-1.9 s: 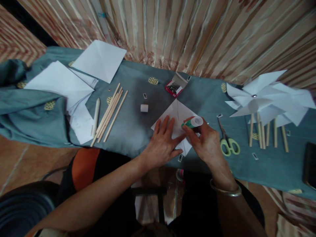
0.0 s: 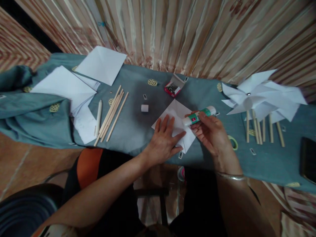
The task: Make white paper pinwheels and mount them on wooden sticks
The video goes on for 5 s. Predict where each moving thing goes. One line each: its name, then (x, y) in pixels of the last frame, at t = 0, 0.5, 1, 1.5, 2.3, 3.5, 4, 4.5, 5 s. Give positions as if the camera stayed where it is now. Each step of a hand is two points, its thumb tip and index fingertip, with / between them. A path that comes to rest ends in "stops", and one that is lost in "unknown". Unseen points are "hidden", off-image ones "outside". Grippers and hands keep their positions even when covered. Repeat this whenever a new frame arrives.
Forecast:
green and white glue stick: (199, 116) (178, 117) (172, 112) (175, 110) (171, 114) (147, 107) stops
white glue stick cap: (145, 108) (145, 108) (144, 108) (149, 107) (152, 110) (136, 111) stops
left hand: (183, 150)/(185, 133) (170, 130)/(162, 106) (142, 113)/(148, 102) (151, 110)/(149, 100) (156, 117)/(158, 104) (140, 114)/(143, 105) (173, 144)/(178, 141) (175, 143)/(177, 144) (178, 144)/(180, 143)
right hand: (198, 113)/(192, 116) (185, 111)/(184, 114) (178, 110)/(179, 111) (181, 110)/(180, 108) (176, 116)/(176, 110) (181, 122)/(179, 118) (193, 142)/(183, 135) (186, 145)/(183, 141) (183, 142)/(182, 144)

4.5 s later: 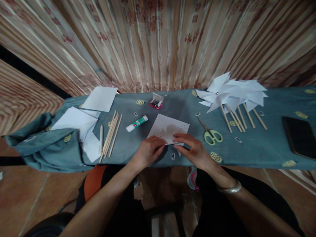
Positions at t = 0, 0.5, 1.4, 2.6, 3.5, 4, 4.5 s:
white pinwheel paper with diagonal cuts: (168, 132) (169, 134) (169, 135) (169, 134) (168, 132) (170, 134) (172, 137)
left hand: (165, 146)/(168, 147) (169, 147)/(171, 146) (169, 147)/(171, 139) (167, 145)/(170, 144) (168, 147)/(168, 147) (165, 147)/(168, 145) (162, 146)/(168, 141)
right hand: (176, 146)/(173, 143) (173, 145)/(173, 147) (173, 142)/(172, 143) (177, 141)/(167, 138) (173, 143)/(163, 138) (183, 130)/(181, 122) (188, 143)/(186, 135)

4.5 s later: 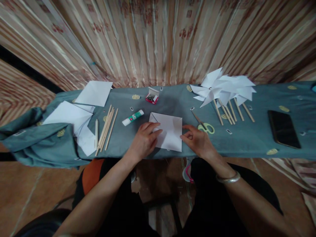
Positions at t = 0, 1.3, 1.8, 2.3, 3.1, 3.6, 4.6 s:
left hand: (157, 138)/(163, 134) (165, 147)/(169, 143) (165, 145)/(168, 144) (165, 144)/(168, 144) (165, 144)/(168, 144) (165, 144)/(168, 143) (165, 147)/(167, 144)
right hand: (182, 136)/(180, 129) (170, 137)/(169, 138) (170, 136)/(169, 138) (170, 136)/(169, 138) (170, 136)/(168, 137) (170, 137)/(163, 135) (175, 136)/(165, 129)

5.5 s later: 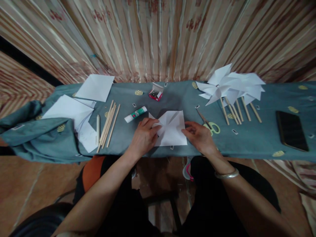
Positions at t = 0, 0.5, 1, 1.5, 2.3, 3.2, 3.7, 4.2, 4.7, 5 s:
left hand: (158, 133)/(163, 130) (172, 146)/(171, 144) (168, 144)/(170, 143) (169, 147)/(169, 148) (169, 146)/(169, 149) (168, 145)/(169, 148) (170, 147)/(175, 142) (170, 145)/(173, 143) stops
right hand: (183, 130)/(182, 124) (184, 131)/(184, 123) (181, 139)/(176, 133) (175, 136)/(175, 136) (174, 133)/(175, 134) (177, 135)/(176, 135) (174, 134)/(174, 135) (172, 133)/(172, 135) stops

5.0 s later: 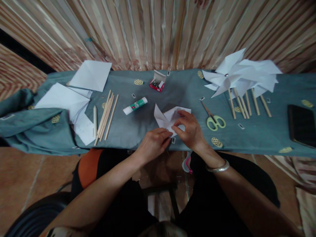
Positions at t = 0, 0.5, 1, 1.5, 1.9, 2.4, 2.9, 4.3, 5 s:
left hand: (170, 138)/(174, 136) (170, 138)/(174, 136) (170, 141)/(172, 139) (171, 140)/(171, 139) (166, 135)/(168, 133) (156, 124)/(160, 122) (175, 140)/(173, 135) (173, 140)/(177, 134) (173, 139)/(179, 137)
right hand: (173, 126)/(172, 127) (173, 127)/(168, 125) (175, 133)/(166, 126) (176, 131)/(166, 125) (186, 118)/(183, 107) (189, 120)/(185, 115) (189, 124)/(185, 120) (180, 128)/(179, 130) (179, 127)/(178, 131)

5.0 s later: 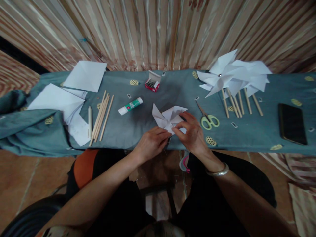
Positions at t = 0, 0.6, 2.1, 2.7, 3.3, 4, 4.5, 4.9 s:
left hand: (168, 139)/(174, 137) (167, 138)/(173, 136) (167, 139)/(173, 137) (163, 140)/(169, 136) (151, 154)/(156, 147) (155, 157)/(159, 150) (140, 122)/(151, 123) (150, 116)/(162, 120)
right hand: (174, 127)/(173, 131) (174, 127)/(172, 130) (175, 129)/(167, 126) (170, 130)/(166, 125) (170, 134)/(166, 127) (171, 131)/(164, 127) (172, 128)/(163, 124) (171, 128)/(161, 124)

